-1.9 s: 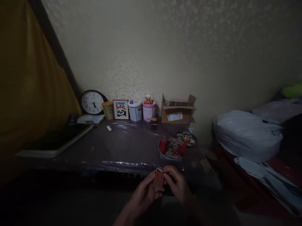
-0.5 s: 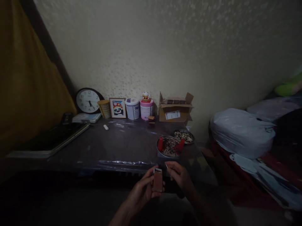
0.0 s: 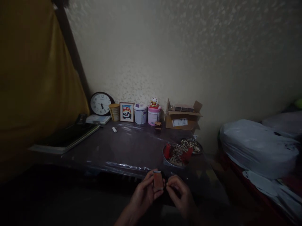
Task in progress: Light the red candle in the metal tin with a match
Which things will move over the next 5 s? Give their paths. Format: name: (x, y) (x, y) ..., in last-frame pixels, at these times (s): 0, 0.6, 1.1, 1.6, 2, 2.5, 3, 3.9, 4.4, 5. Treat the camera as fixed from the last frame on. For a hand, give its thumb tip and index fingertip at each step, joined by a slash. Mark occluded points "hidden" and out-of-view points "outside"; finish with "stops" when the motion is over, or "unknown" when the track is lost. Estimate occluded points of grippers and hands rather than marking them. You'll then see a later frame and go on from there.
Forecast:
small brown matchbox: (158, 181) (160, 181) (162, 179) (162, 176) (162, 176) (160, 172) (158, 171) (159, 171) (154, 167) (148, 162)
wooden matchstick: (167, 184) (167, 184) (169, 181) (174, 172) (167, 174) (165, 169) (172, 169) (174, 169) (177, 162) (178, 160)
left hand: (154, 177)/(156, 170) (156, 176)/(158, 173) (161, 182)/(160, 173) (158, 177)/(159, 172) (158, 177)/(157, 173) (157, 174)/(156, 169) (156, 171)/(155, 168) (156, 171)/(156, 170) (150, 167)/(151, 169) (144, 162)/(145, 164)
right hand: (168, 185)/(168, 189) (166, 184)/(167, 188) (167, 182)/(168, 184) (173, 172)/(173, 173) (169, 175)/(167, 175) (169, 174)/(167, 172) (175, 175)/(170, 174) (174, 174)/(170, 174) (184, 164)/(182, 165) (184, 162)/(181, 164)

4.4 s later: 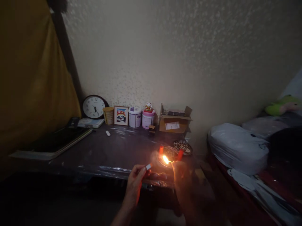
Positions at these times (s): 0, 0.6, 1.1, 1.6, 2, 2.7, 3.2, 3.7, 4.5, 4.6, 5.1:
small brown matchbox: (148, 168) (142, 163) stops
wooden matchstick: (169, 162) (170, 160) (169, 155) (168, 149) (167, 148) (165, 147) (166, 147) (165, 147) (166, 147) (166, 147) (183, 145)
left hand: (145, 168)/(146, 170) (139, 164)/(139, 165) stops
right hand: (175, 164)/(173, 165) (175, 162)/(173, 164) (173, 156)/(172, 156) (170, 150)/(170, 150) (169, 149)/(169, 149) (168, 149)/(168, 149) (168, 149)/(168, 149) (168, 149)/(168, 149) (168, 149)/(169, 149) (169, 149)/(169, 149) (185, 148)/(183, 154)

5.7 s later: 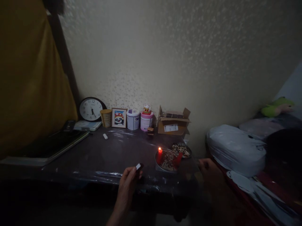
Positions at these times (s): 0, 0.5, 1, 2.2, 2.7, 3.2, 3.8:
small brown matchbox: (139, 168) (139, 167) (141, 167) (153, 188) (153, 186) (152, 188) (151, 189)
wooden matchstick: (197, 163) (187, 157) hidden hidden hidden hidden hidden
left hand: (135, 168)/(137, 171) (135, 168)/(137, 170) (137, 167)/(139, 171) (153, 191)/(153, 186) (153, 192)/(154, 187) (147, 178)/(151, 185) (146, 180)/(150, 185)
right hand: (201, 160)/(201, 163) (191, 156)/(191, 157) unknown

